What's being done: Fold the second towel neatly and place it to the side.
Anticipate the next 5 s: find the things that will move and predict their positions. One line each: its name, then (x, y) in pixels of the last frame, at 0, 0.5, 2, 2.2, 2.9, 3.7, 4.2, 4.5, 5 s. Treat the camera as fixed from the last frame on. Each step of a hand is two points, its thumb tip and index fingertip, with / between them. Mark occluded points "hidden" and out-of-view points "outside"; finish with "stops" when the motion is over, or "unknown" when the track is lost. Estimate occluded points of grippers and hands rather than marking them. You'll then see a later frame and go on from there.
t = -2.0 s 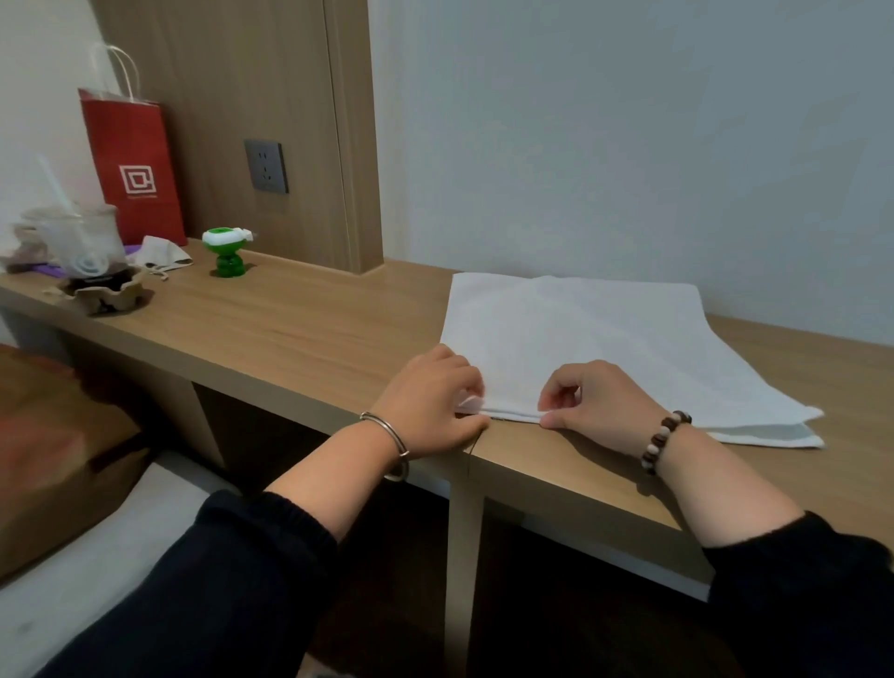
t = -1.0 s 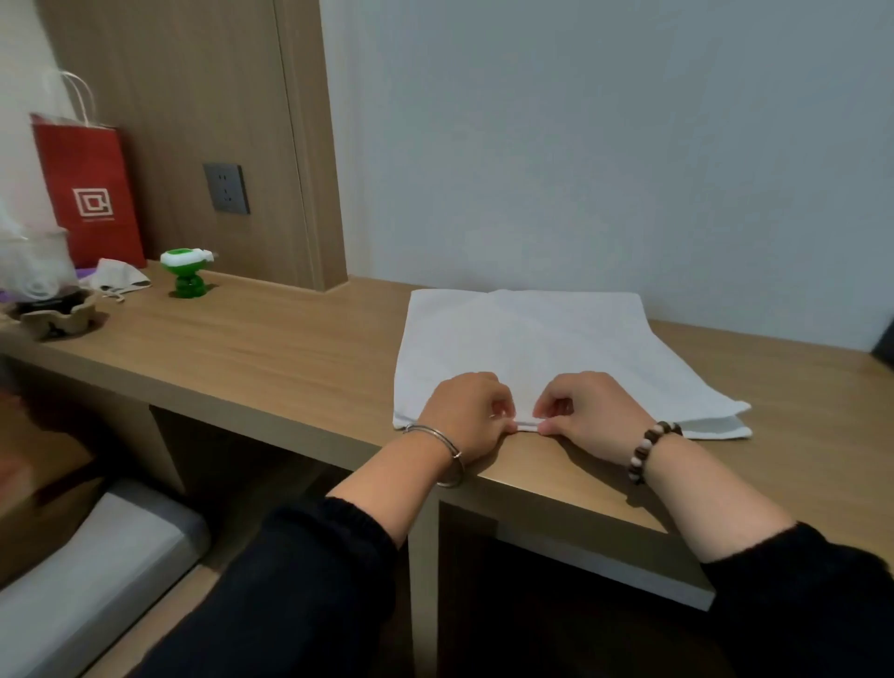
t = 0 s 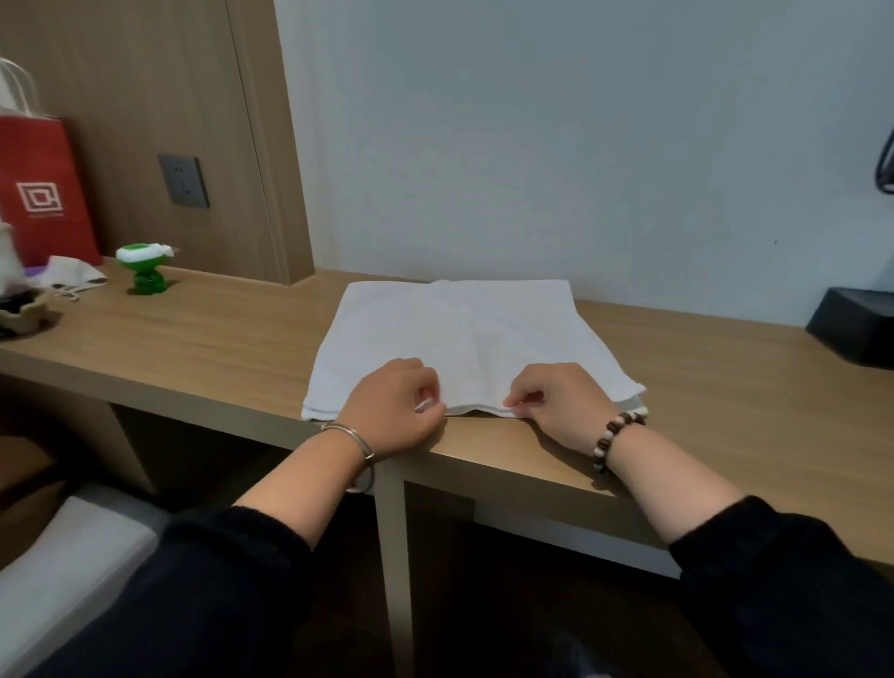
white towel: (468, 343) (462, 342) (422, 338) (424, 338) (472, 354) (487, 354) (488, 357) stops
left hand: (444, 400)/(436, 402) (487, 403)/(481, 403) (483, 380)/(470, 399) (470, 385)/(461, 380) (444, 393)/(446, 360) (445, 394)/(450, 362) (445, 395)/(449, 363) (445, 395)/(449, 364) (469, 393)/(469, 382)
right hand: (509, 405)/(504, 403) (559, 390)/(549, 396) (545, 370)/(527, 369) (553, 375)/(527, 376) (639, 385)/(624, 359) (683, 373)/(664, 360) (596, 397)/(564, 376) (554, 410)/(539, 404) (554, 414)/(546, 414)

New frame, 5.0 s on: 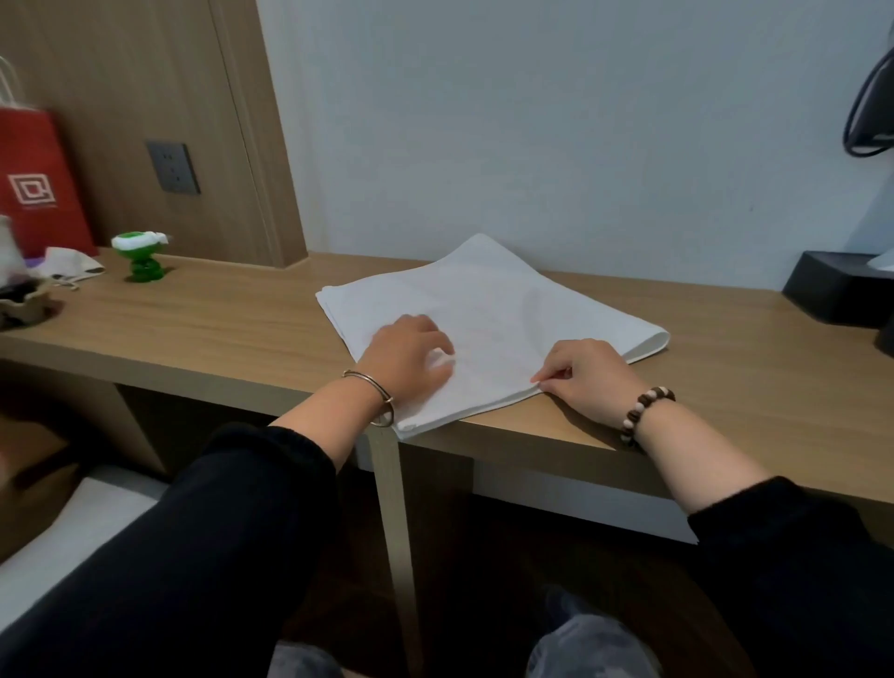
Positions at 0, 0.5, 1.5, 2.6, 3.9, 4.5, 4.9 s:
white towel: (478, 328) (476, 330) (494, 342) (566, 357) (556, 360) (558, 358) (556, 366)
left hand: (456, 359)/(456, 350) (480, 396)/(459, 402) (493, 345)/(497, 355) (404, 320)/(420, 323) (381, 313)/(362, 324) (449, 333)/(432, 312) (448, 332)/(435, 311)
right hand: (535, 375)/(529, 376) (558, 387)/(532, 390) (585, 323)/(591, 292) (484, 335)/(492, 316) (485, 333)/(490, 315) (487, 332)/(492, 314) (566, 320)/(584, 305)

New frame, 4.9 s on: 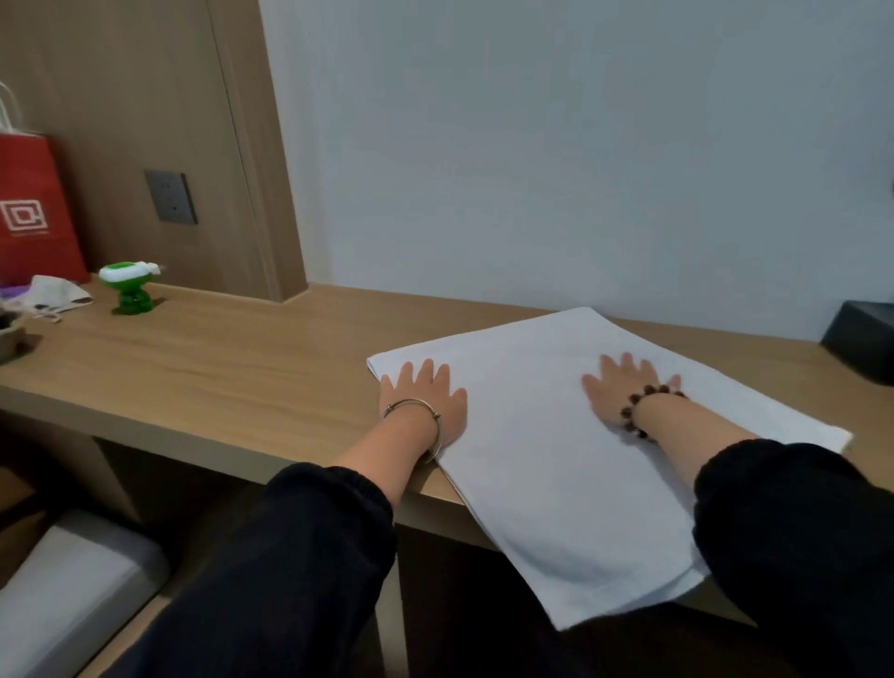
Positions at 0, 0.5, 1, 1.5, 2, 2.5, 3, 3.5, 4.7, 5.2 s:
white towel: (576, 426) (564, 408) (579, 389) (588, 399) (593, 401) (585, 403) (584, 407) (581, 409) (562, 404) (559, 404)
left hand: (455, 385)/(442, 359) (445, 366)/(427, 336) (464, 416)/(460, 387) (494, 458)/(494, 435) (481, 431)/(470, 442) (480, 458)/(467, 469) (458, 451)/(473, 456) (479, 473)/(470, 478) (537, 472)/(535, 472) (525, 467)/(531, 473)
right hand: (588, 375)/(606, 356) (544, 425)/(547, 394) (523, 404)/(536, 379) (565, 455)/(559, 434) (557, 462)/(559, 445) (581, 450)/(577, 459) (588, 462)/(593, 485) (578, 475)/(589, 489) (628, 482)/(614, 490) (683, 486)/(710, 498)

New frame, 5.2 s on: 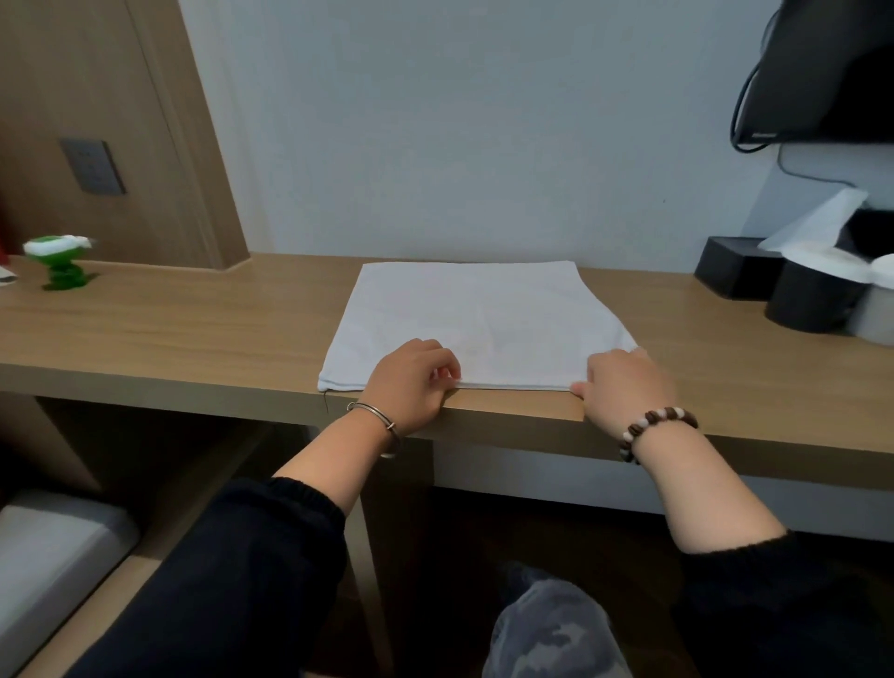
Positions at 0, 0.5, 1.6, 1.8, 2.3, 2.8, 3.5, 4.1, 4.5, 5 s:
white towel: (475, 322) (480, 325) (475, 339) (477, 339) (438, 343) (449, 351) (462, 374) (468, 380) (465, 374) (462, 358)
left hand: (451, 373)/(456, 377) (443, 347)/(422, 380) (434, 332)/(429, 308) (434, 333)/(431, 310) (411, 315)/(398, 298) (440, 324)/(433, 304) (382, 296)/(368, 283) (371, 296)/(358, 297) (365, 284)/(371, 285) (356, 244)/(360, 244)
right hand: (571, 374)/(591, 381) (556, 356)/(563, 375) (532, 308)/(539, 295) (525, 305)/(530, 299) (488, 321)/(494, 307) (491, 303)/(493, 311) (510, 289)/(522, 278) (527, 287)/(538, 280) (542, 275)/(539, 272) (534, 244)/(534, 246)

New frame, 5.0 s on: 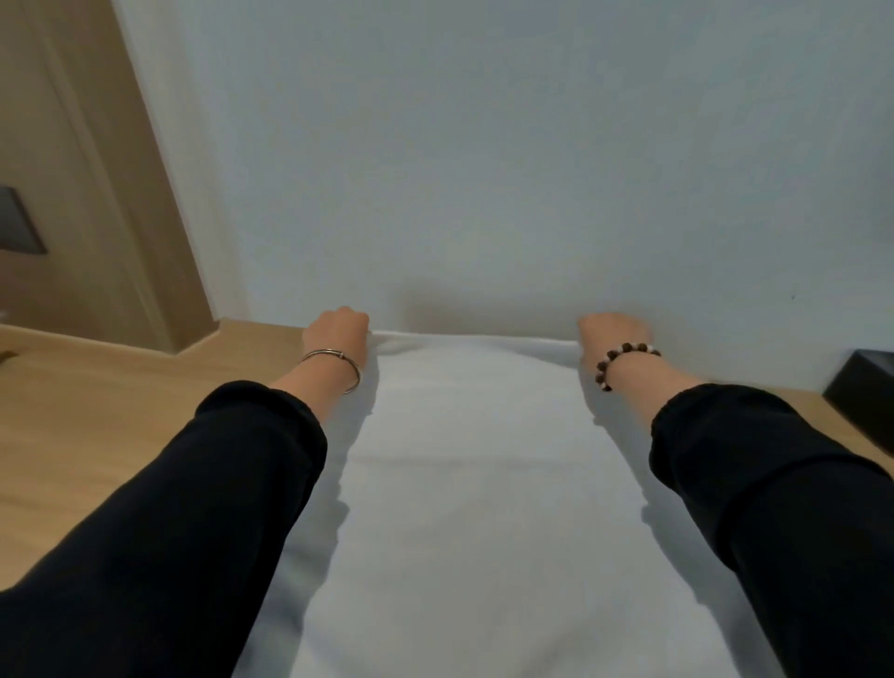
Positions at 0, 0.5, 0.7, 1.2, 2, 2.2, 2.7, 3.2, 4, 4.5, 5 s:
white towel: (489, 510) (493, 464) (507, 502) (484, 534) (363, 495) (361, 496) (355, 504) (355, 510) (358, 492) (357, 491) (338, 477)
left hand: (349, 336)/(355, 331) (293, 335)/(303, 335) (259, 416)/(278, 408) (291, 594)/(319, 569) (151, 602)/(189, 590) (186, 608)/(202, 599) (202, 609)/(202, 608) (244, 583)/(258, 578) (396, 574)/(399, 507) (391, 566)/(397, 501) (300, 546)/(338, 483)
right hand: (597, 346)/(595, 344) (681, 342)/(668, 331) (728, 421)/(706, 404) (690, 571)/(627, 519) (462, 515)/(414, 468) (463, 518)/(413, 469) (391, 546)/(368, 512) (394, 572)/(384, 554) (566, 488)/(594, 532) (561, 480)/(580, 507) (515, 513)/(537, 541)

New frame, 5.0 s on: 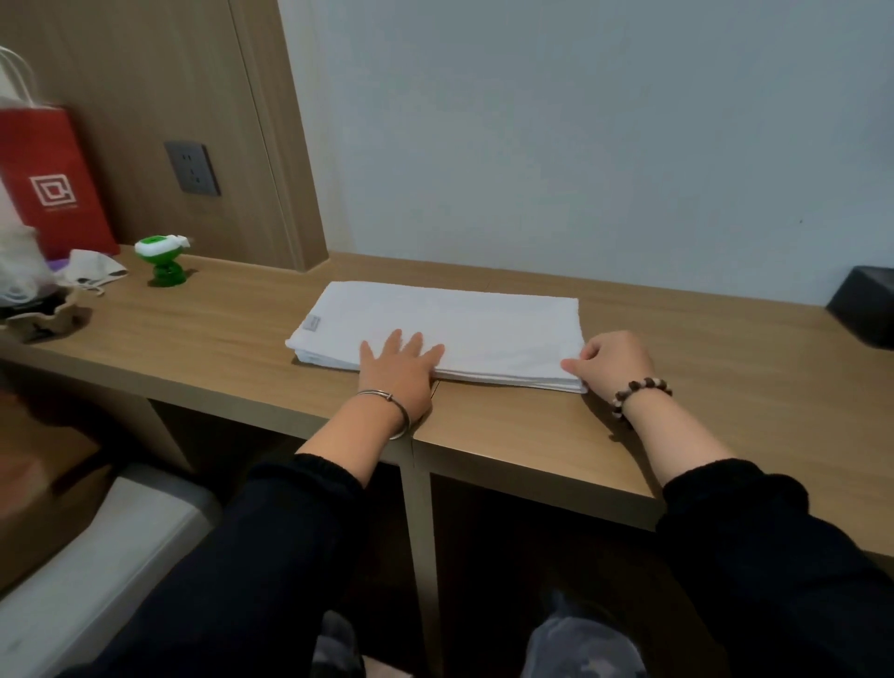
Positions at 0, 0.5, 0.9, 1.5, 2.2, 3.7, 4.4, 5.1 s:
white towel: (444, 331) (418, 327) (413, 322) (424, 330) (427, 332) (515, 357) (524, 367) (523, 369)
left hand: (421, 371)/(442, 339) (506, 401)/(490, 389) (490, 395)/(468, 396) (493, 416)/(482, 404) (509, 434)/(504, 405) (448, 378)/(439, 353) (373, 367)/(384, 372) (391, 354)/(365, 366)
right hand: (562, 359)/(577, 374) (582, 344)/(562, 331) (544, 338)/(538, 339) (562, 336)/(554, 336) (548, 317)/(569, 346) (516, 331)/(523, 317) (482, 360)/(471, 335) (482, 360)/(471, 335)

